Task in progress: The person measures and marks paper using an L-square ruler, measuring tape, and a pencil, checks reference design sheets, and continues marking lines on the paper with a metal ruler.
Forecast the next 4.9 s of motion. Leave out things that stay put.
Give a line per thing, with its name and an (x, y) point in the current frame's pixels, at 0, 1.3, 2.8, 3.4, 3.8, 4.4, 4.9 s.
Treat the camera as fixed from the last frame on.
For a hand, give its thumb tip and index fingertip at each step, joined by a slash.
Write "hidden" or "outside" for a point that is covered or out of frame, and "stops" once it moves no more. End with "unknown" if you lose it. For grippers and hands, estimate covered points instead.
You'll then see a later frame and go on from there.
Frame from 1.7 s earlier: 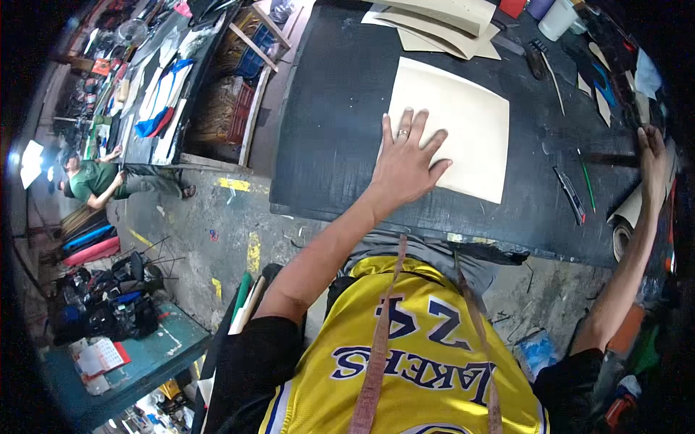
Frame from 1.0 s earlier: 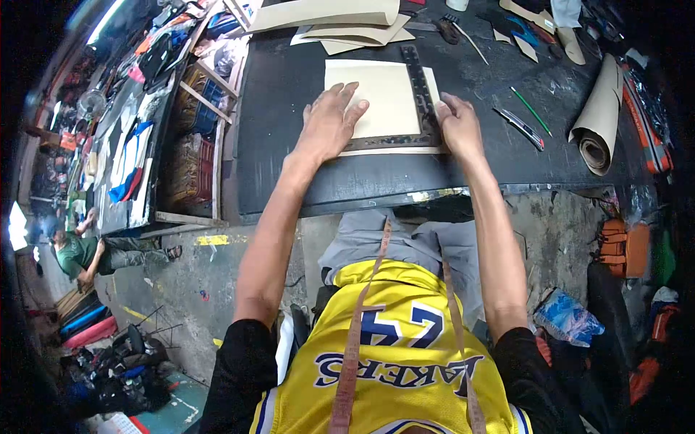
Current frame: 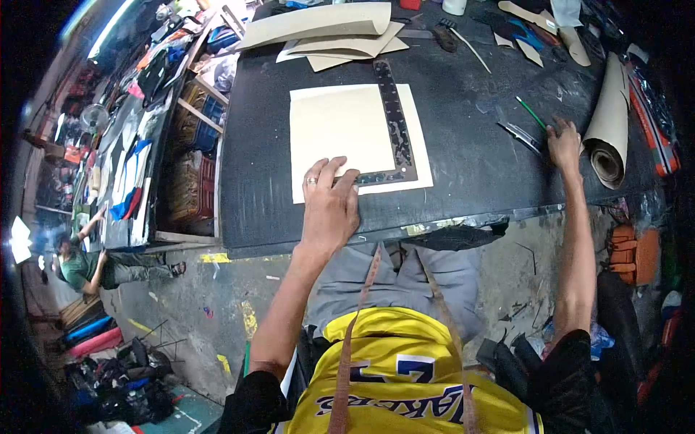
cream square paper sheet: (356, 139) (364, 131) (407, 118) (381, 120) stops
metal L-square ruler: (401, 149) (387, 147) (415, 140) (407, 140) (409, 138) (424, 135) (427, 139)
green pencil: (534, 116) (441, 132) (477, 125) (477, 111) (489, 115) (469, 144) (458, 149)
left hand: (355, 189)/(357, 174) (344, 184)/(345, 170) (364, 168)/(368, 153) (368, 175)/(368, 158) (371, 172)/(375, 160) (389, 174)/(393, 162) (393, 174)/(399, 162)
right hand: (551, 123)/(554, 114) (426, 153)/(428, 151) (454, 148)/(461, 135) (462, 127)/(459, 125) (474, 127)/(464, 131) (448, 133)/(446, 122) (440, 151)/(439, 130)

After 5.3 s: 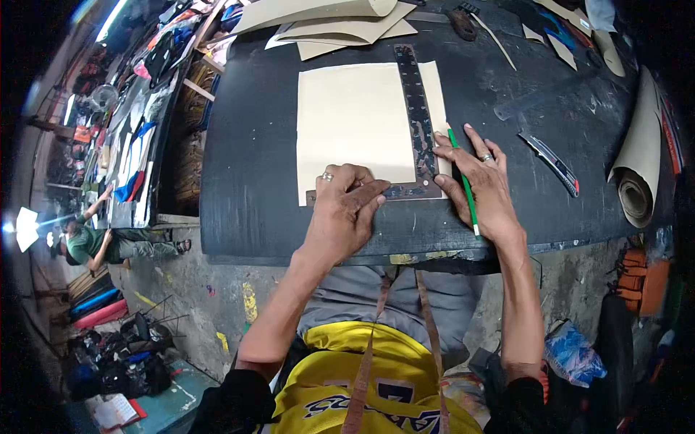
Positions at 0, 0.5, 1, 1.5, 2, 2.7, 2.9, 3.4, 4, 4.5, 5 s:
left hand: (378, 201)/(385, 185) (323, 207)/(328, 190) (319, 205)/(326, 188) stops
right hand: (440, 179)/(439, 149) (441, 180)/(438, 154) (441, 183)/(437, 157) (439, 186)/(435, 159) (439, 186)/(436, 159) (438, 187)/(437, 159) (436, 187)/(435, 160) (437, 185)/(436, 158) (439, 186)/(437, 160) stops

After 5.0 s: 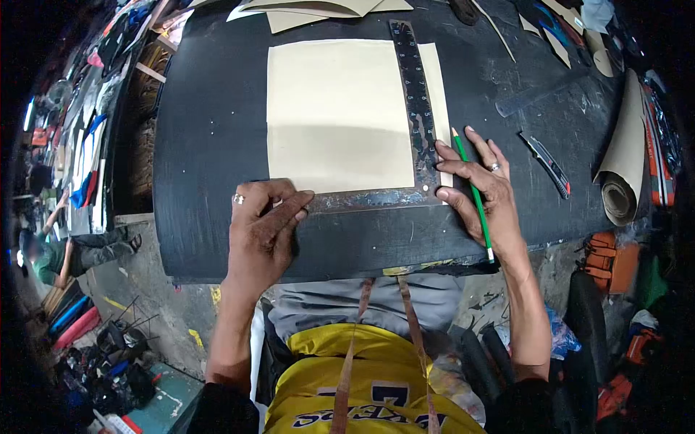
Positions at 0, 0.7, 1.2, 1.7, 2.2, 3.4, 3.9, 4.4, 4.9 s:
left hand: (297, 215)/(310, 196) (292, 217)/(306, 200) (292, 216)/(303, 198) (293, 215)/(307, 196) (293, 214)/(306, 194) (287, 218)/(293, 205) stops

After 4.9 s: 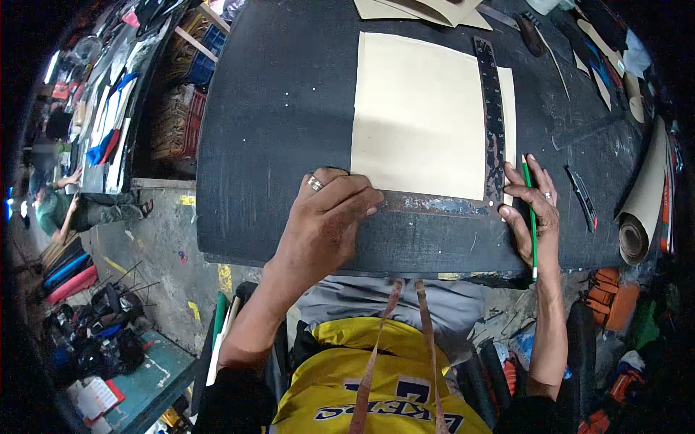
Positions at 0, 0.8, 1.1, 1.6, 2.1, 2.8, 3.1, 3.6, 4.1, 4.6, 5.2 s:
green pencil: (532, 215) (533, 215) (533, 214) (533, 217) (531, 217) (527, 217) (525, 216) (567, 192) (547, 98) (538, 88) (554, 210)
left hand: (361, 209)/(377, 197) (351, 204)/(372, 192) (345, 206)/(372, 187) (348, 202)/(379, 182) (359, 199)/(376, 176) (491, 202)/(499, 111) (483, 201)/(488, 114) (484, 205)/(488, 123) (485, 205)/(484, 131) (485, 205)/(482, 134) (482, 196)/(480, 148)
right hand: (499, 208)/(506, 192) (501, 208)/(507, 194) (499, 208)/(507, 193) (500, 209)/(506, 194) (499, 210)/(507, 194) (501, 213)/(509, 195) (501, 211)/(508, 193) (561, 168)/(552, 149) (529, 80)/(519, 83) (522, 72)/(512, 75) (536, 191)/(526, 195)

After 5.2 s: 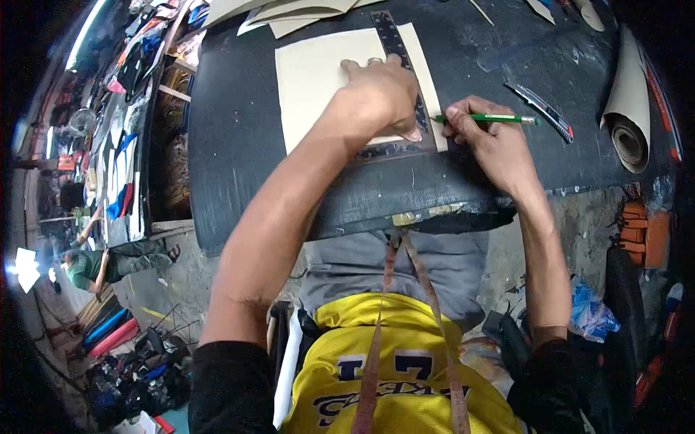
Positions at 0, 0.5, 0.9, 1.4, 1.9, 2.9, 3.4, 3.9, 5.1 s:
metal L-square ruler: (421, 117) (421, 117) (417, 110) (424, 95) (460, 46) stops
green pencil: (484, 118) (540, 189) (511, 289) (527, 302) (551, 270) (493, 241) hidden hidden hidden
pink measuring tape: (434, 304) (434, 304) (434, 304) (487, 287) (505, 303) (482, 286) (609, 406) outside (386, 310)
left hand: (411, 135)/(399, 97) (411, 140)/(400, 100) (411, 137)/(396, 90) (415, 114)/(416, 78) (417, 115)/(411, 80) (391, 118)/(376, 85) (386, 121)/(375, 86) (382, 121)/(374, 84) (381, 121)/(370, 86)
right hand: (450, 106)/(450, 117) (499, 176)/(491, 189) (492, 293)/(477, 295) (509, 297)/(497, 287) (519, 268)/(523, 264) (487, 236)/(486, 237) (615, 271)/(617, 265) (575, 323)/(578, 324) (482, 324)/(485, 319)

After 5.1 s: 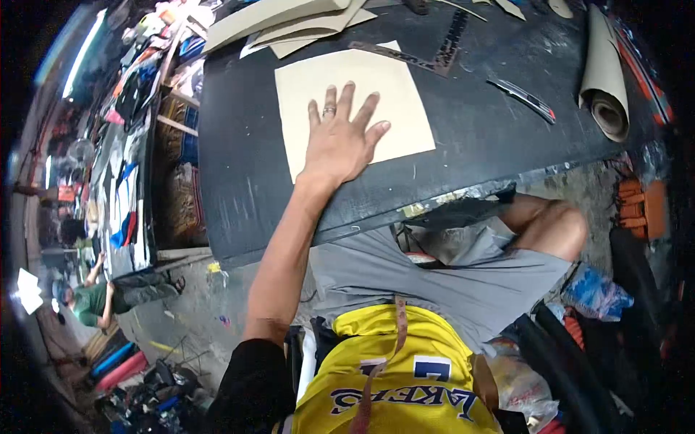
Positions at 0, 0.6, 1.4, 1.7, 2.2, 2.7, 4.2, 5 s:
green pencil: hidden hidden (470, 103) (430, 94) (442, 92) (445, 93) (440, 99) (435, 97)
pink measuring tape: (401, 320) (406, 315) (441, 115) (407, 117) (417, 112) (414, 108) (401, 112) (389, 108)
stack of tan pattern sheets: (306, 28) (306, 28) (306, 28) (306, 28) (306, 28) (306, 28) (306, 28) (304, 11)
left hand: (384, 125)/(370, 95) (385, 126)/(375, 94) (374, 121)/(365, 93) (364, 109)/(357, 94) (366, 117)/(361, 114) (364, 119)/(362, 109) (336, 103)/(338, 89) (311, 39)/(302, 16)
right hand: (499, 319)/(500, 314) (550, 194)/(537, 194) (473, 114)/(475, 115) (431, 111)/(438, 112) (441, 119)/(444, 106) (445, 106)/(454, 105) (436, 99)/(450, 101) (431, 93)/(448, 99)

